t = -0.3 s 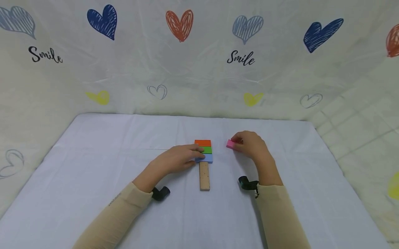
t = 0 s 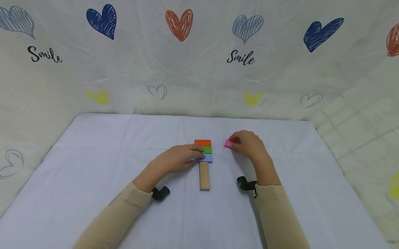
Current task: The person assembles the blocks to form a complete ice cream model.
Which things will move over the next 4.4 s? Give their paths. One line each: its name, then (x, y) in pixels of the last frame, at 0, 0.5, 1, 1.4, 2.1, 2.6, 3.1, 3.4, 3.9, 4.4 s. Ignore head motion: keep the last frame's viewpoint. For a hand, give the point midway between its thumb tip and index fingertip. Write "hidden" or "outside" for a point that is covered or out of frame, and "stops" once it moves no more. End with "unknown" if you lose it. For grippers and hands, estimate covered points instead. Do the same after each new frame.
pink wooden block: (232, 145) (230, 144) (226, 143) (221, 140) (218, 139) (215, 138) (212, 137) (210, 137) (207, 137) (203, 137)
right hand: (236, 143) (234, 143) (231, 141) (225, 138) (223, 138) (220, 137) (217, 138) (216, 138) (213, 139) (210, 140)

